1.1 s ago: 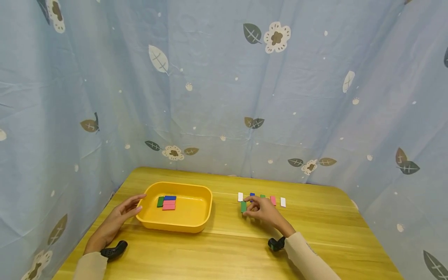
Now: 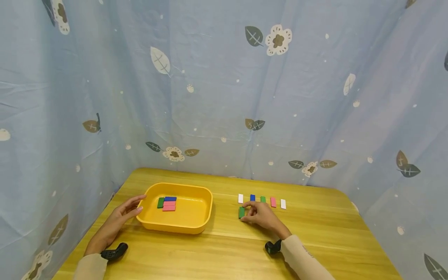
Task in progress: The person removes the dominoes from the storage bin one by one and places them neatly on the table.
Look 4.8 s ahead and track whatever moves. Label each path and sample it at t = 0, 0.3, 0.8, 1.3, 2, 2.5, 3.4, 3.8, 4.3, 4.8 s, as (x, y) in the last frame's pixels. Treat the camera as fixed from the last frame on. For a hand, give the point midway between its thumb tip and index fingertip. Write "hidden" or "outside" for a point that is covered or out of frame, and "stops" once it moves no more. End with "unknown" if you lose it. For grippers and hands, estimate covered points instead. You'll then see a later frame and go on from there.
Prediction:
right hand: (239, 214) (238, 214) (238, 213) (235, 205) (208, 197) (185, 202) (169, 207) (170, 210) (169, 215) (169, 215)

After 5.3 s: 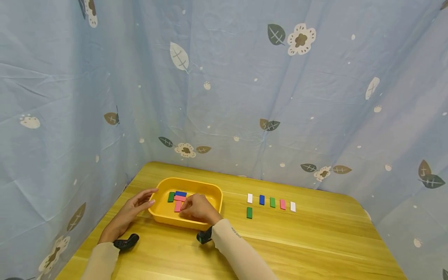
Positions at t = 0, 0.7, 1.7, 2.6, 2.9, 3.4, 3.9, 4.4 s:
pink domino: (178, 206) (178, 207) (177, 207) (206, 196) (217, 195) (235, 197) (252, 199) (263, 204)
right hand: (178, 213) (176, 210) (174, 211) (203, 197) (214, 196) (231, 198) (250, 199) (261, 206)

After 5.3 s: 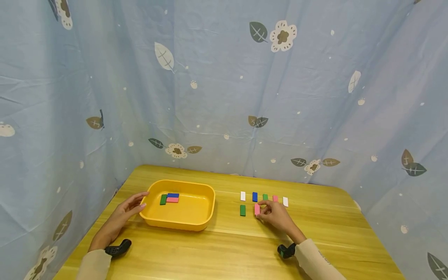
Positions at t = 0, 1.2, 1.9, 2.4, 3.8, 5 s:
right hand: (255, 210) (253, 209) (237, 195) (213, 192) (169, 203) (169, 211)

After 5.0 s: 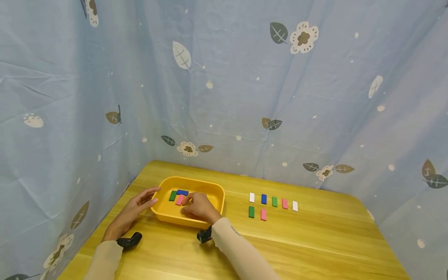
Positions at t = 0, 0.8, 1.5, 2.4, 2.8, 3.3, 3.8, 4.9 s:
pink domino: (180, 200) (178, 201) (180, 201) (196, 191) (206, 190) (227, 191) (247, 195) (272, 209)
right hand: (179, 209) (175, 204) (176, 204) (193, 192) (204, 191) (226, 192) (244, 196) (271, 211)

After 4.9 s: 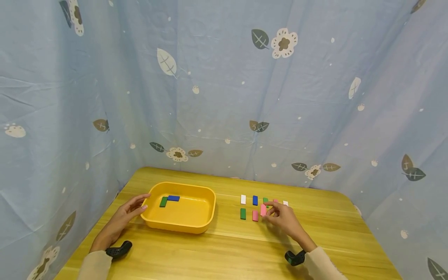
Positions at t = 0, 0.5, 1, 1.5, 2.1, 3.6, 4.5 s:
pink domino: (263, 210) (266, 214) (268, 215) (267, 216) (267, 217) hidden (266, 220)
right hand: (261, 212) (265, 215) (266, 216) (266, 218) (266, 216) (223, 193) (186, 198)

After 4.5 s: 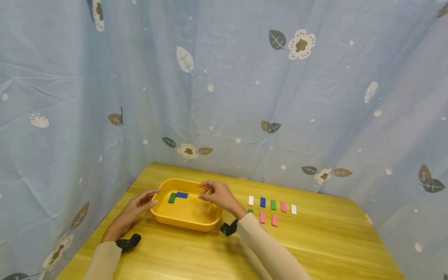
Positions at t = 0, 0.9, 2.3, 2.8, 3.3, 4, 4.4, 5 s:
blue domino: (182, 195) (181, 195) (181, 199) (181, 199) (180, 200) (185, 198) (197, 191) (224, 188)
right hand: (196, 193) (181, 194) (183, 204) (179, 201) (177, 202) (182, 200) (194, 193) (221, 189)

